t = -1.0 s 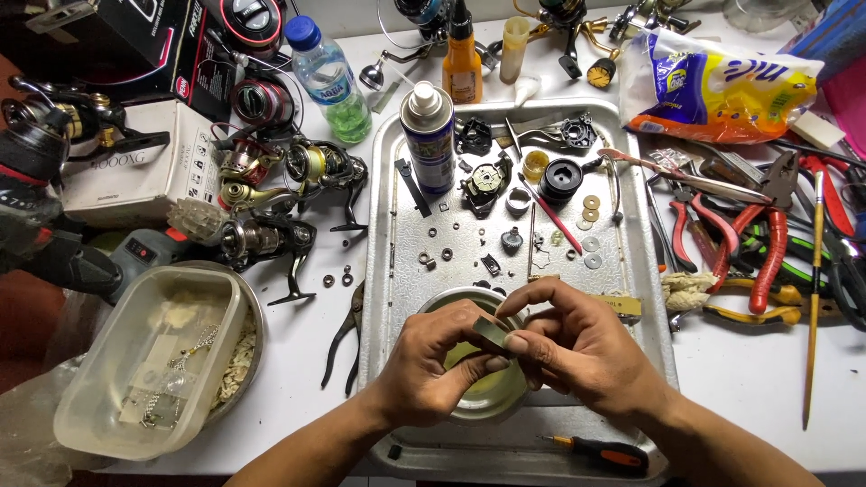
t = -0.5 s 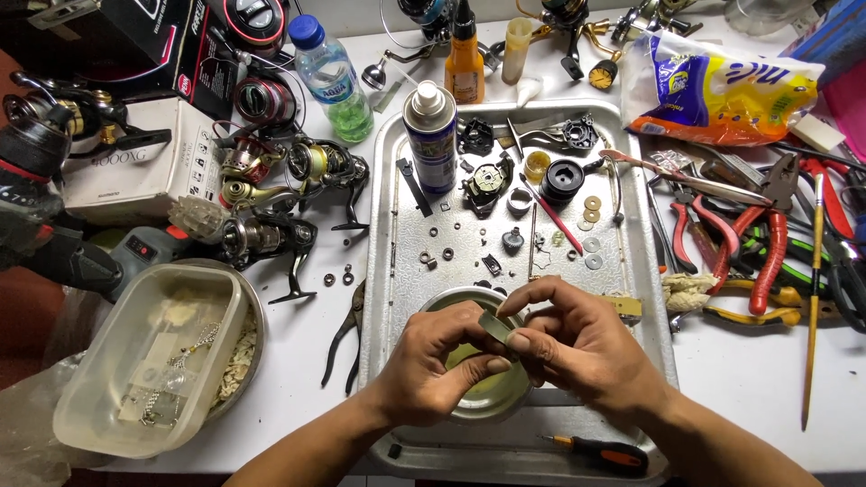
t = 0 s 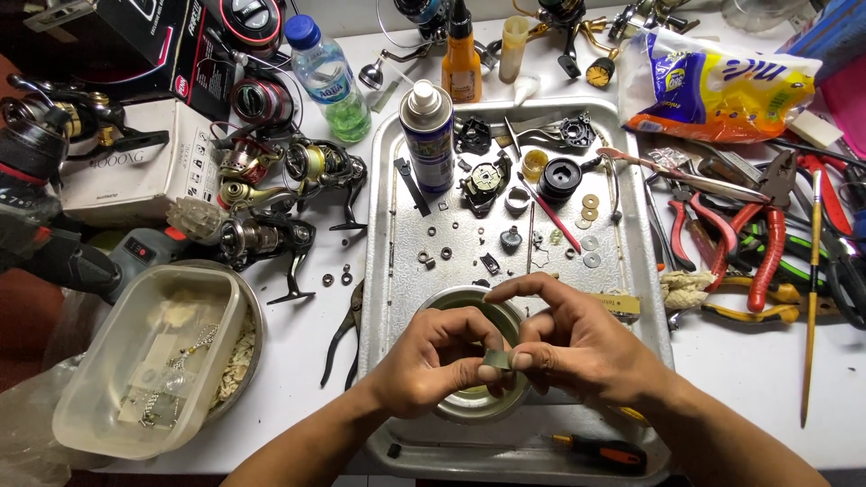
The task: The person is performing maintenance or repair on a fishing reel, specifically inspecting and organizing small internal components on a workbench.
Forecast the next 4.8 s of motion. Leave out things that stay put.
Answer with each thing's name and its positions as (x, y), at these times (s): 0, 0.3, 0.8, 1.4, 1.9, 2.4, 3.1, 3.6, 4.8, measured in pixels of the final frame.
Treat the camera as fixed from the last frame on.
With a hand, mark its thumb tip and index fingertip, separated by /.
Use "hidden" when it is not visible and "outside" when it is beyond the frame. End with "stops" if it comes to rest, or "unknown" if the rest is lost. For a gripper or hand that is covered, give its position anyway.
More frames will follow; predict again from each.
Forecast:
small gray-green sandpaper strip: (497, 360) (500, 376) (503, 381) (503, 376) (487, 381) (487, 374) (491, 355) (508, 359) (501, 332)
right hand: (512, 354)/(491, 303) (511, 368)/(481, 299) (509, 370)/(479, 299) (509, 367)/(486, 295) (505, 369)/(473, 313) (504, 371)/(475, 313) (506, 355)/(476, 309) (514, 352)/(520, 352) (517, 348)/(524, 349)

